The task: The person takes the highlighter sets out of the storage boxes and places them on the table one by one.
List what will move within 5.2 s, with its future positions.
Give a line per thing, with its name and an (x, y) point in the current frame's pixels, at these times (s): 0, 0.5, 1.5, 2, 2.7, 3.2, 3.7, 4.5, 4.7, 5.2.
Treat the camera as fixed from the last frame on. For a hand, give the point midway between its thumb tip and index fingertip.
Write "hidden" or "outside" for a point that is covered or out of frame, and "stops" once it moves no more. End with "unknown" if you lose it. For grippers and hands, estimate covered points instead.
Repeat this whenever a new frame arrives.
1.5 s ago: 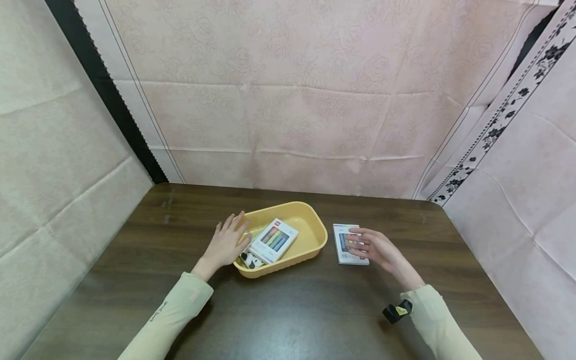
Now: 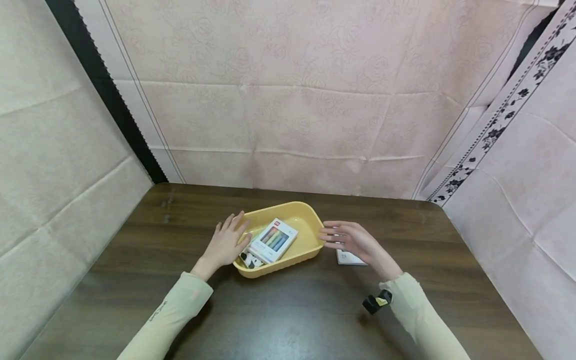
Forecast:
right hand: (327, 225) (320, 226) (309, 225) (307, 226) (303, 225) stops

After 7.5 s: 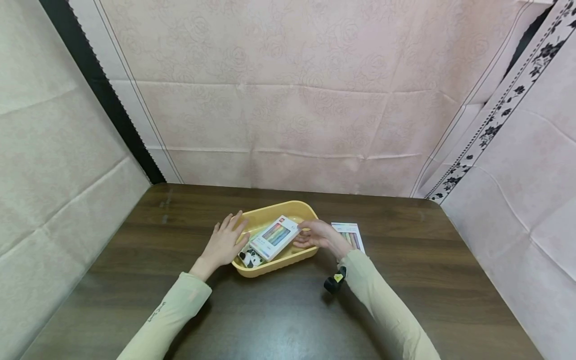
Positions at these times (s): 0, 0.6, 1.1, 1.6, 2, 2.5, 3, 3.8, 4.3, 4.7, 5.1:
white box of highlighters: (275, 236) (275, 235) (276, 234) (278, 233) (279, 232) (280, 232) (280, 231) (286, 231) (290, 232) (292, 232) (296, 233)
right hand: (294, 226) (292, 225) (294, 222) (295, 219) (296, 217) (296, 216) (298, 216) (304, 214) (307, 215) (309, 214) (313, 215)

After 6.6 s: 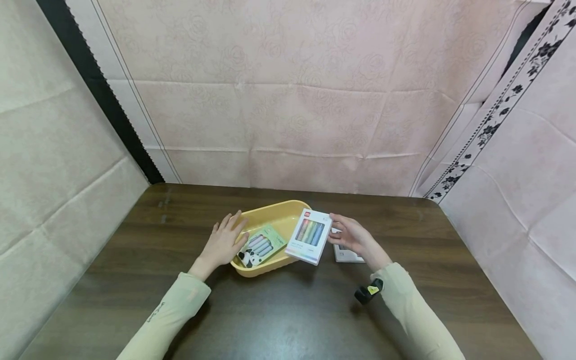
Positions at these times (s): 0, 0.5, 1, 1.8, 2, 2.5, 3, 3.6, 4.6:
white box of highlighters: (309, 235) (315, 235) (321, 235) (332, 236) (334, 236) (340, 237) (347, 239) (356, 242) (364, 241)
right hand: (327, 215) (333, 216) (338, 216) (349, 217) (352, 217) (356, 218) (361, 219) (366, 220) (375, 219)

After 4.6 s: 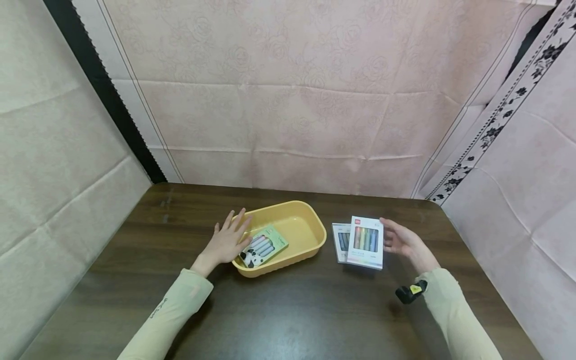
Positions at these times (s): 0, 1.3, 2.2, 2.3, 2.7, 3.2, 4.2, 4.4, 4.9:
white box of highlighters: (365, 242) (379, 239) (387, 242) (386, 242) (384, 242) (383, 242) (378, 243) stops
right hand: (377, 221) (391, 218) (396, 221) (395, 222) (391, 223) (391, 224) (385, 224) stops

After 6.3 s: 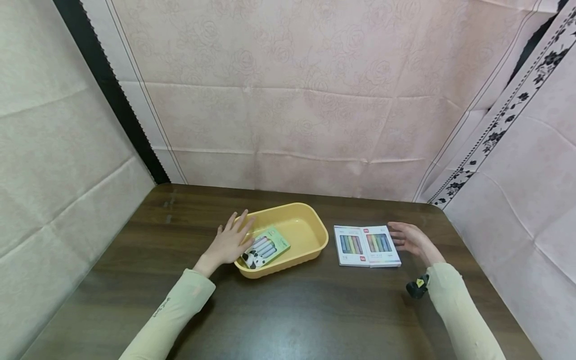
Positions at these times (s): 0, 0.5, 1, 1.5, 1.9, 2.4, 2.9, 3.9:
right hand: (388, 223) (389, 223) (389, 223) (391, 224) (392, 223) (392, 223) (386, 223) (377, 221)

